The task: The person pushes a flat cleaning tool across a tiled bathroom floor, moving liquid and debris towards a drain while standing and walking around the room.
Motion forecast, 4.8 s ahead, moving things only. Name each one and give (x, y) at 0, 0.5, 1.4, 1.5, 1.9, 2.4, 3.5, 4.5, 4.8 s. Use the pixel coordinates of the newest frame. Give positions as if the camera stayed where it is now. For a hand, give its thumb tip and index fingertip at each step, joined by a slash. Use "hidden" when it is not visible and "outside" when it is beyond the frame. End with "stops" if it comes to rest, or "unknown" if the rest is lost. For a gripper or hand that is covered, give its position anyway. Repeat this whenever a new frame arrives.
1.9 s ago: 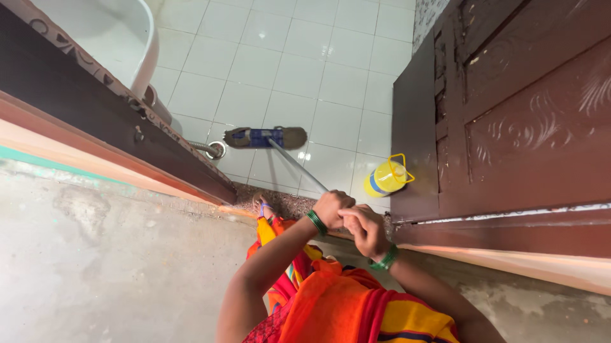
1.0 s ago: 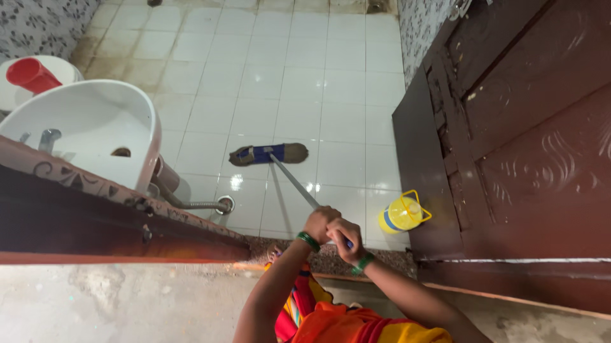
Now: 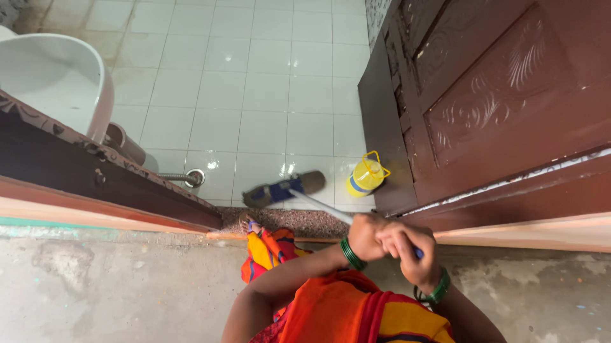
blue flat mop with gray handle: (289, 191) (280, 131) (306, 114) (314, 130) (305, 179) (240, 135) (256, 154) (261, 75) (269, 74)
left hand: (402, 243)/(390, 237) (346, 209)/(342, 201) (340, 194)/(333, 191) (352, 208)/(349, 204) (395, 238)/(387, 230) (325, 205)/(318, 193) (367, 218)/(354, 211) (300, 145)/(295, 145) (304, 149)/(298, 149)
right hand: (398, 235)/(384, 240) (325, 209)/(323, 208) (318, 200)/(320, 205) (334, 210)/(333, 217) (402, 233)/(390, 235) (311, 199)/(312, 204) (358, 215)/(352, 218) (270, 161)/(280, 166) (276, 157)/(284, 160)

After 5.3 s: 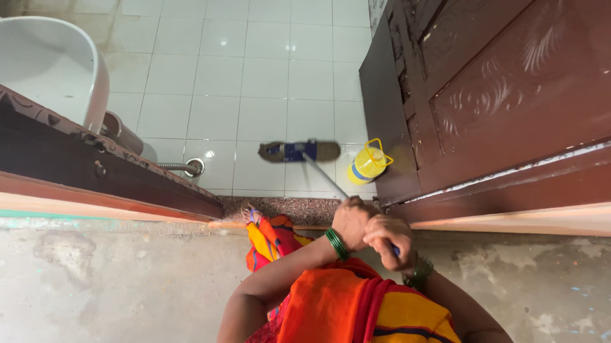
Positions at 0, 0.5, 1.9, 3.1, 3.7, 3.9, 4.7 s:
blue flat mop with gray handle: (304, 154) (289, 148) (280, 158) (282, 41) (342, 100) (341, 139) (314, 141)
left hand: (378, 232)/(374, 220) (365, 222)/(363, 210) (384, 216)/(378, 208) (329, 116)/(323, 114) (375, 197)/(375, 187) (391, 235)/(390, 226) (348, 223)/(346, 216)
right hand: (375, 237)/(369, 241) (357, 230)/(349, 225) (402, 216)/(393, 227) (309, 104)/(309, 111) (376, 187)/(372, 187) (394, 242)/(391, 240) (345, 226)/(344, 230)

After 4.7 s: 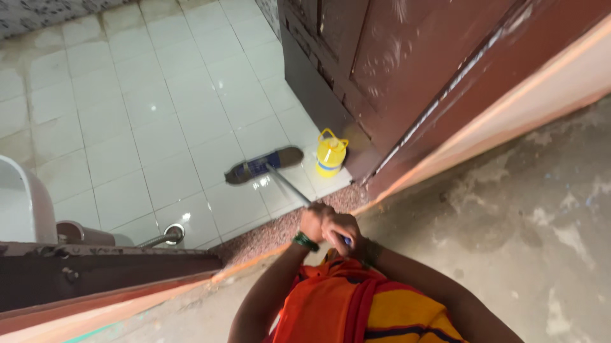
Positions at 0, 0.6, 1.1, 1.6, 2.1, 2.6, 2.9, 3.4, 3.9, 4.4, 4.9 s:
blue flat mop with gray handle: (268, 167) (256, 175) (296, 263) (265, 204) (232, 127) (253, 181) (281, 235) (210, 159) (188, 139) (241, 226) (233, 226)
left hand: (336, 221)/(331, 216) (321, 243)/(318, 244) (390, 322)/(383, 316) (334, 275)/(329, 271) (282, 202)/(285, 199) (346, 242)/(346, 242) (390, 268)/(380, 261) (288, 208)/(286, 207) (270, 213)/(270, 207) (356, 252)/(349, 246) (328, 241)/(322, 244)
right hand: (330, 228)/(331, 232) (307, 270)/(310, 274) outside (327, 303)/(326, 306) (271, 224)/(274, 223) (346, 270)/(347, 273) (398, 284)/(391, 291) (276, 220)/(278, 222) (265, 233)/(264, 229) (355, 277)/(353, 275) (328, 271)/(327, 271)

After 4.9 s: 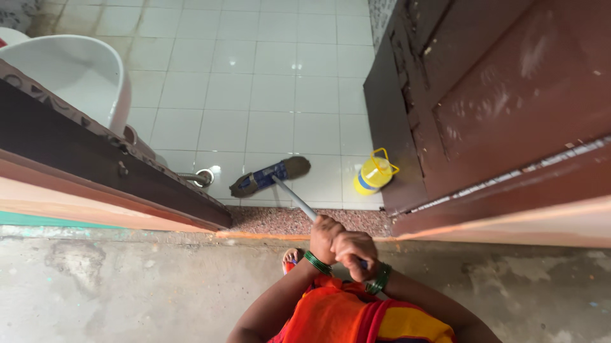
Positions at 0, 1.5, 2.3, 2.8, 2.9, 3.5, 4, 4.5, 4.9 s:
blue flat mop with gray handle: (274, 178) (314, 168) (287, 103) (273, 112) (274, 130) (267, 178) (224, 94) (228, 128) (257, 194)
left hand: (348, 237)/(340, 237) (376, 242)/(372, 231) (323, 185)/(318, 185) (318, 201)/(314, 200) (329, 213)/(326, 213) (350, 257)/(343, 249) (268, 175)/(269, 173) (296, 219)/(297, 218) (365, 249)/(352, 242)
right hand: (347, 259)/(343, 259) (369, 245)/(365, 250) (298, 192)/(297, 195) (298, 212)/(297, 216) (310, 224)/(309, 229) (345, 273)/(339, 274) (249, 186)/(251, 186) (282, 240)/(287, 242) (370, 259)/(358, 265)

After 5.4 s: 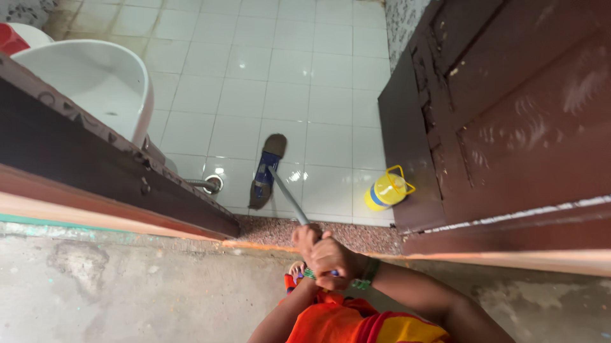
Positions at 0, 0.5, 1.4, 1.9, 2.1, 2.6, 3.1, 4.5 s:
blue flat mop with gray handle: (270, 171) (262, 84) (365, 140) (350, 215) (344, 235) (311, 142) (264, 102) (321, 160)
left hand: (330, 245)/(326, 234) (301, 157)/(297, 153) (391, 229)/(386, 225) (422, 307)/(413, 301) (421, 329)/(413, 315) (349, 236)/(338, 231) (298, 178)/(294, 177) (349, 243)/(344, 242)
right hand: (320, 280)/(329, 276) (280, 184)/(288, 187) (384, 232)/(379, 238) (448, 329)/(433, 336) outside (336, 239)/(331, 238) (280, 185)/(284, 189) (331, 260)/(334, 264)

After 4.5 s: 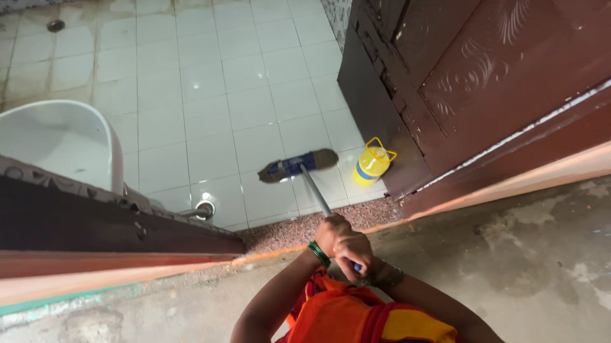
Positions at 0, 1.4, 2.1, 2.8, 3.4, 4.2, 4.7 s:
blue flat mop with gray handle: (302, 167) (328, 222) (295, 136) (302, 242) (244, 152) (304, 179) (339, 207)
left hand: (351, 235)/(347, 234) (394, 269)/(386, 262) (333, 220)/(328, 219) (402, 277)/(391, 269) (301, 215)/(293, 218) (353, 229)/(346, 232) (406, 265)/(400, 264)
right hand: (337, 255)/(341, 257) (388, 290)/(383, 286) (306, 243)/(310, 244) (412, 293)/(402, 298) (281, 252)/(289, 253) (331, 258)/(338, 261) (406, 291)/(401, 294)

